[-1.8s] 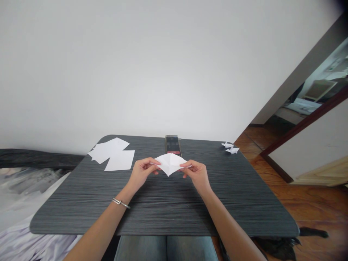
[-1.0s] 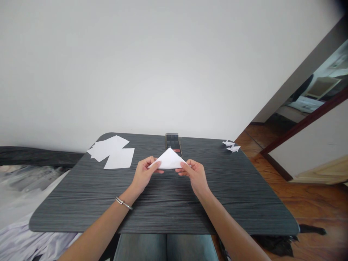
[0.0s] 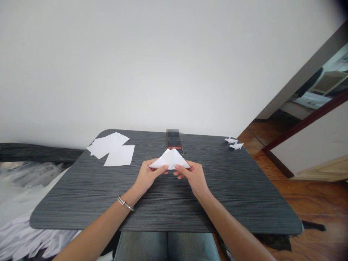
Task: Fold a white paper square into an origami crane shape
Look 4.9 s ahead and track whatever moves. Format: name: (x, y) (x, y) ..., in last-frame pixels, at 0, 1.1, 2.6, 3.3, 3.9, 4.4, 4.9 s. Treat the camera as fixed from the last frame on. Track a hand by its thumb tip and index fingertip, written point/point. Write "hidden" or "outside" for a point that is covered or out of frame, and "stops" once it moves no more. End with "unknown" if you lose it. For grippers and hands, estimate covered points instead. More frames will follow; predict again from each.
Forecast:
left hand: (169, 167)/(170, 164) (169, 166)/(170, 163) (169, 167)/(169, 164) (169, 167)/(168, 165) (170, 166)/(169, 164) (167, 164)/(166, 162) (164, 162)/(159, 154)
right hand: (175, 165)/(174, 165) (175, 167)/(175, 166) (177, 164)/(178, 168) (177, 164)/(178, 169) (177, 164)/(177, 168) (181, 162)/(181, 168) (183, 161)/(183, 167)

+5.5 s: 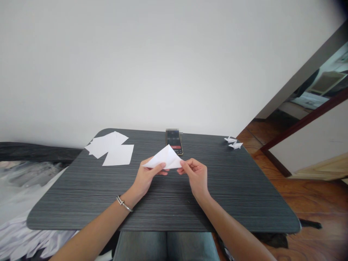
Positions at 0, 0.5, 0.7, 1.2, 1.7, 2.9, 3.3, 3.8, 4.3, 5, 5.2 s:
white origami paper: (166, 158) (166, 159) (169, 159) (170, 160) (170, 161) (167, 157) (168, 156) (171, 156) (167, 163) (166, 167) (166, 167)
left hand: (166, 164)/(166, 159) (166, 165)/(166, 162) (167, 167)/(166, 171) (171, 171)/(168, 173) (171, 172)/(170, 168) (167, 164)/(167, 159) (162, 160)/(161, 162) (161, 160)/(154, 164) (165, 164)/(158, 166) (165, 165)/(164, 166) (164, 164)/(165, 166)
right hand: (181, 161)/(182, 168) (182, 161)/(180, 165) (179, 164)/(177, 165) (179, 162)/(179, 171) (179, 162)/(179, 172) (178, 162)/(178, 169) (181, 161)/(180, 167) (183, 160)/(183, 167) (176, 165)/(179, 173) (173, 167)/(176, 175) (173, 167)/(176, 174)

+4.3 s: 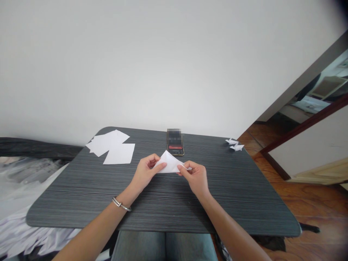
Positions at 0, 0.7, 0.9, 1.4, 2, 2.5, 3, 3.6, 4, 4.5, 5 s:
left hand: (167, 164)/(161, 166) (167, 165)/(166, 166) (167, 164)/(167, 166) (166, 164)/(167, 166) (169, 167)/(168, 165) (168, 166)/(165, 160) (172, 172)/(168, 161) (172, 170)/(167, 161) stops
right hand: (178, 166)/(181, 174) (175, 167)/(178, 175) (175, 167)/(178, 174) (175, 167)/(178, 174) (176, 166)/(179, 173) (175, 166)/(176, 170) (177, 164)/(177, 169) (169, 172)/(170, 177) (172, 168)/(174, 174) (179, 163)/(181, 170) (182, 161)/(184, 168)

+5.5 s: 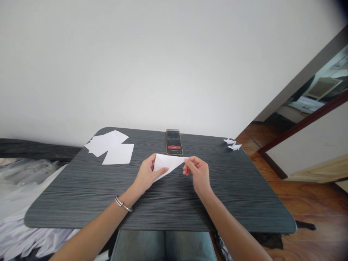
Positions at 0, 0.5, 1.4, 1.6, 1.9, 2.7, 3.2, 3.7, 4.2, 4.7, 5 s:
left hand: (170, 169)/(166, 161) (169, 168)/(166, 160) (170, 168)/(166, 158) (170, 168)/(166, 158) (169, 168)/(166, 158) (169, 168)/(165, 159) (170, 168)/(166, 159) (169, 166)/(166, 164) (168, 165)/(157, 170) (167, 165)/(156, 169) (170, 168)/(164, 172)
right hand: (185, 159)/(185, 164) (182, 160)/(182, 165) (173, 167)/(174, 172) (172, 168)/(174, 173) (173, 167)/(173, 173) (171, 170)/(171, 174) (170, 170)/(171, 175) (169, 172)/(171, 176) (171, 170)/(173, 173) stops

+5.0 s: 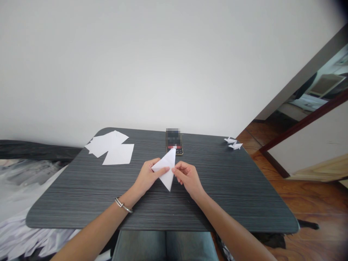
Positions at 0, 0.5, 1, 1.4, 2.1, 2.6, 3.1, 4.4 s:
white origami paper: (166, 169) (164, 167) (162, 162) (161, 163) (163, 164) (163, 163) (160, 160) (157, 158)
left hand: (170, 168)/(163, 172) (168, 167)/(167, 169) (165, 163)/(163, 165) (165, 163)/(163, 165) (165, 165)/(162, 169) (166, 164)/(164, 166) (164, 162)/(163, 162) (162, 160)/(159, 160)
right hand: (172, 168)/(175, 174) (170, 171)/(174, 175) (169, 174)/(172, 178) (169, 175)/(171, 178) (166, 176)/(170, 179) (168, 176)/(172, 181) stops

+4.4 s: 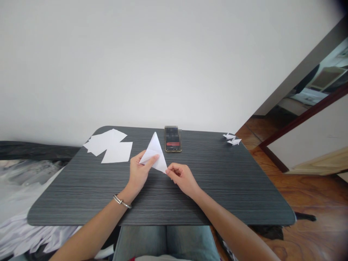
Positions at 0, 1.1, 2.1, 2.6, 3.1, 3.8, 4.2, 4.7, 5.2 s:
white origami paper: (154, 155) (161, 158) (158, 154) (166, 163) (167, 162) (166, 163) (167, 160) (167, 164) (168, 170)
left hand: (158, 157)/(156, 157) (164, 161)/(162, 165) (156, 153)/(157, 159) (165, 163)/(164, 164) (162, 159)/(159, 163) (159, 158)/(158, 156) (159, 156)/(158, 155) (163, 160)/(161, 163) (167, 165)/(164, 169)
right hand: (166, 171)/(167, 176) (165, 173)/(166, 180) (171, 167)/(168, 161) (172, 163)/(172, 165) (173, 161)/(176, 165) (174, 160)/(174, 164) (174, 161)/(173, 163) (179, 159)/(177, 156) (171, 164)/(172, 168)

